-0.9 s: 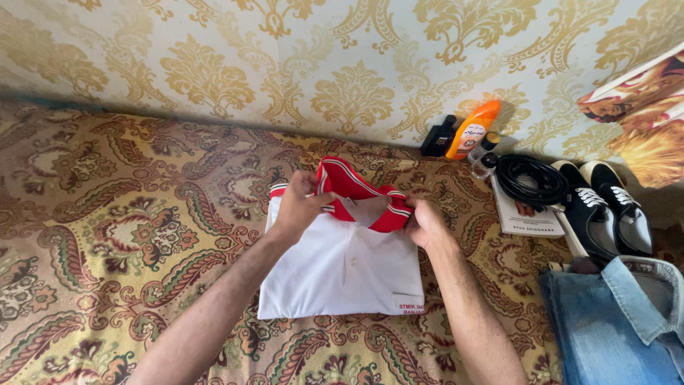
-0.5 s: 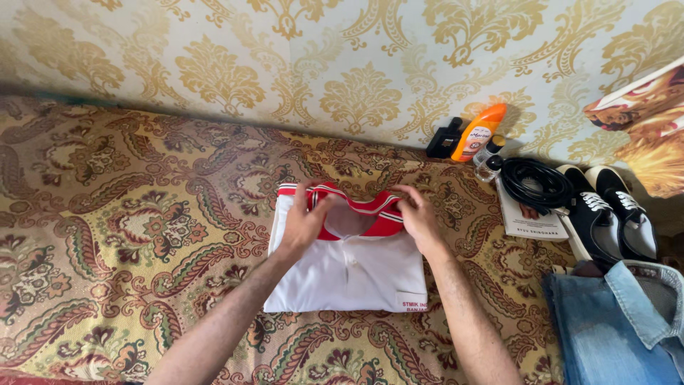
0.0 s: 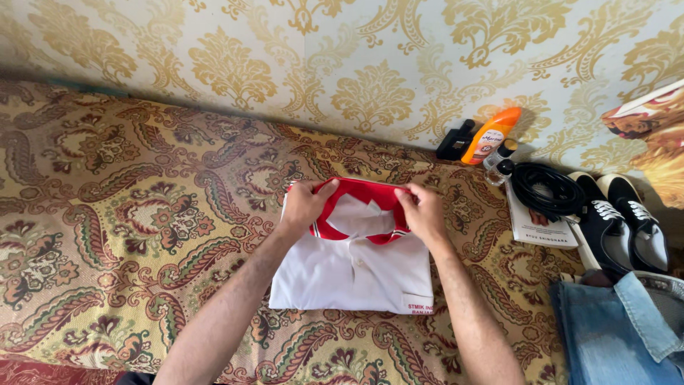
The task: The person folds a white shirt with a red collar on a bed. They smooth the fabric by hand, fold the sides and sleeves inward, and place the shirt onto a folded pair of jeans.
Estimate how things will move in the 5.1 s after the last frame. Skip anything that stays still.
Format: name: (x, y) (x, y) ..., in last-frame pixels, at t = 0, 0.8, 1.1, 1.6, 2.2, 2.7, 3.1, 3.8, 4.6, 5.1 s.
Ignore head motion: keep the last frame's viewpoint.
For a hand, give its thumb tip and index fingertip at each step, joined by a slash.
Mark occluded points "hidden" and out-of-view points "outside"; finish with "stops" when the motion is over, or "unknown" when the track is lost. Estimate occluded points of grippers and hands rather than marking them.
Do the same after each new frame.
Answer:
white polo shirt with red collar: (353, 250) (352, 252) (353, 252) (352, 251) (353, 249) (355, 251) (359, 251) (362, 250) (388, 278) (510, 313)
left hand: (334, 183)/(331, 190) (344, 196)/(333, 180) (336, 183)/(331, 181) (339, 173)/(344, 163) (334, 184)/(339, 184) (371, 185)/(371, 182) (405, 210)/(384, 216) (367, 194)/(360, 185) (344, 243)/(331, 228) (455, 264)/(446, 245)
right hand: (396, 191)/(397, 188) (406, 184)/(399, 191) (416, 178)/(411, 185) (404, 197)/(410, 182) (349, 220)/(347, 216) (394, 223)/(390, 193) (400, 234)/(402, 231) (414, 243)/(426, 224) (441, 269)/(446, 254) (581, 315)/(587, 290)

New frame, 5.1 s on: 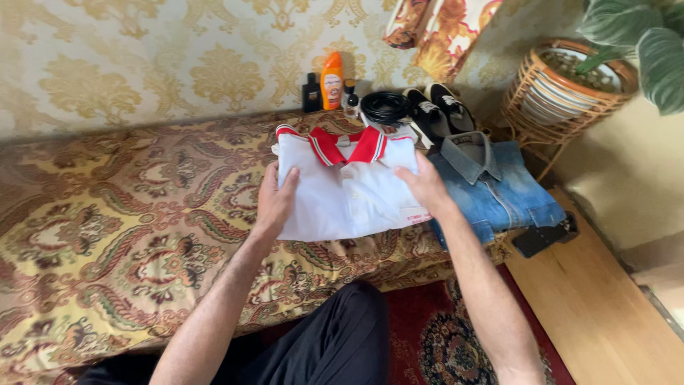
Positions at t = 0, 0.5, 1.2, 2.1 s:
white polo shirt with red collar: (348, 188) (473, 186) (489, 203) (483, 203)
left hand: (296, 171)/(291, 164) (423, 185)/(409, 175) (468, 212)/(465, 172) (464, 213)/(459, 180)
right hand: (396, 170)/(398, 153) (515, 163)/(517, 148) (481, 194)/(508, 168) (471, 198)/(502, 169)

